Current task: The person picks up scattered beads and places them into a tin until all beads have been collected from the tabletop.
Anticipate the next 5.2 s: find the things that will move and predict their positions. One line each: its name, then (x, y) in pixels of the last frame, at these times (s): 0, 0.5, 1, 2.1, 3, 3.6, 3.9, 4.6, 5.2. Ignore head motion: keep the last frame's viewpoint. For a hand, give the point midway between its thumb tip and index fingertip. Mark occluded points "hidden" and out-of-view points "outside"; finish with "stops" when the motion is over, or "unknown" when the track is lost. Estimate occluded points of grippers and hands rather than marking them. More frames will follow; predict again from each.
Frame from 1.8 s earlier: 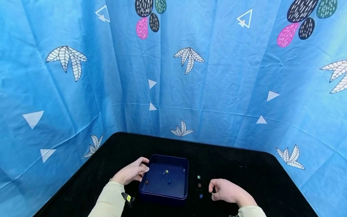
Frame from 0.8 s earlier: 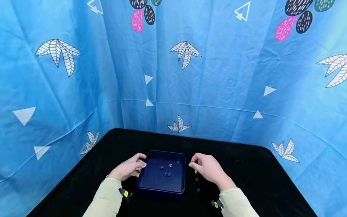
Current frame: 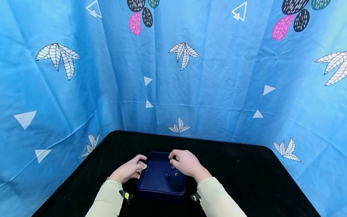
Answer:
right hand: (168, 161) (163, 161) (167, 160) (199, 166) (195, 175) (197, 176) (197, 176) (188, 163) (172, 159)

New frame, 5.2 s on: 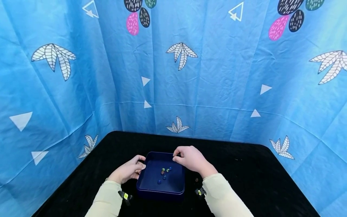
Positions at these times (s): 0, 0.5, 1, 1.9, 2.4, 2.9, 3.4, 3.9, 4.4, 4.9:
reddish-brown glass bead: (197, 180) (197, 180) (197, 180) (197, 180) (197, 180) (197, 180) (197, 181) (197, 182) (196, 177) (193, 167)
right hand: (171, 159) (162, 159) (159, 157) (188, 164) (196, 172) (194, 179) (195, 183) (195, 183) (194, 178) (190, 168)

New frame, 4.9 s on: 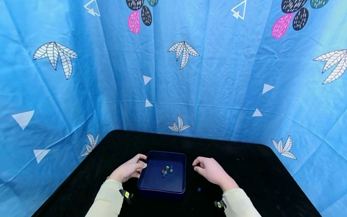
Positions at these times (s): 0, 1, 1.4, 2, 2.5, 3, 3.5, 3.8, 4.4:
reddish-brown glass bead: (194, 167) (170, 151) (176, 167) stops
right hand: (192, 168) (167, 153) (166, 152) (176, 156) (188, 164) (195, 177) (198, 188) (198, 190) (197, 191)

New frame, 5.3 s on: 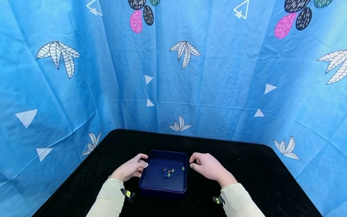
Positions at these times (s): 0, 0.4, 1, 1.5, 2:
blue glass bead: (190, 164) (184, 157) (170, 154) hidden hidden
right hand: (189, 165) (182, 158) (168, 156) (167, 156) (174, 156)

